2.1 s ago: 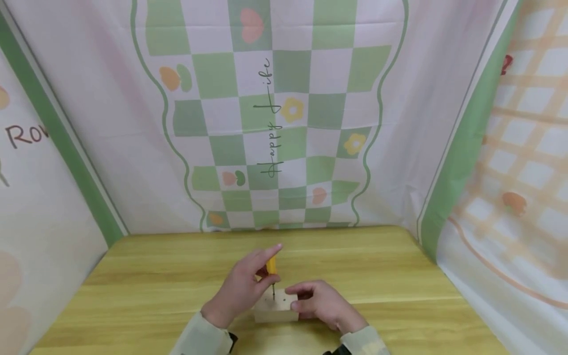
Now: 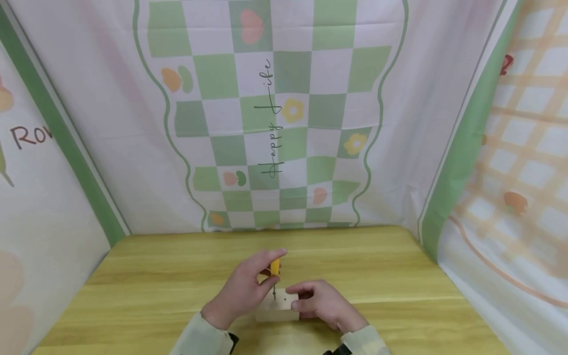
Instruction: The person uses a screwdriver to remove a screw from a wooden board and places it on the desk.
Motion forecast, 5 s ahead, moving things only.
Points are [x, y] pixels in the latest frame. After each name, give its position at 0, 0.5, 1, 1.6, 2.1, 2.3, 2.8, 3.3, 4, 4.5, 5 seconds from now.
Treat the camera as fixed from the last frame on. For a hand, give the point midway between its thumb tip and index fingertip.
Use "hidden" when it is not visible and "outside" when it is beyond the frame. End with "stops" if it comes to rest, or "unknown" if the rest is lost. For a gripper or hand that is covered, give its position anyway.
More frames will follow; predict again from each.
yellow-handled screwdriver: [275, 273] [275, 271] [273, 273] [271, 271] [269, 270] [269, 270] [266, 269] [251, 262] [197, 309] [195, 318] [196, 321]
left hand: [295, 266] [294, 264] [290, 262] [287, 260] [287, 259] [286, 259] [283, 257] [263, 244] [216, 288] [212, 298] [215, 302]

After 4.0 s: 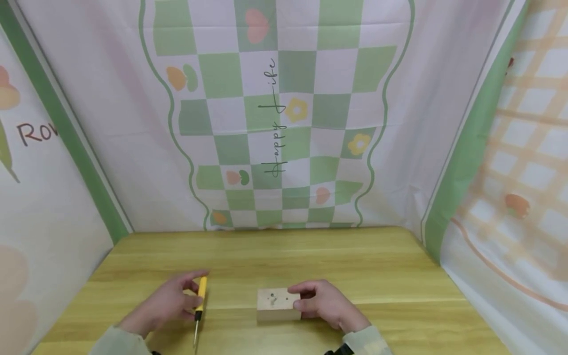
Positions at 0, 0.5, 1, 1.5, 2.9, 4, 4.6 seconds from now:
left hand: [218, 287] [214, 297] [217, 301] [235, 271] [278, 299] stops

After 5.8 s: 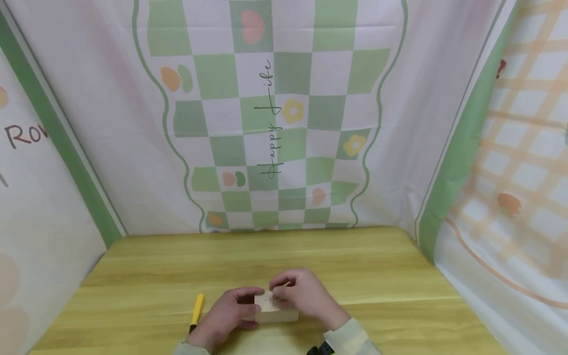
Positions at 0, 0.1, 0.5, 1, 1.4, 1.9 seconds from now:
small metal screw: [273, 294] [275, 292] [300, 277] [344, 287] [349, 310] [347, 317]
right hand: [282, 288] [285, 286] [309, 270] [352, 281] [358, 303] [355, 311]

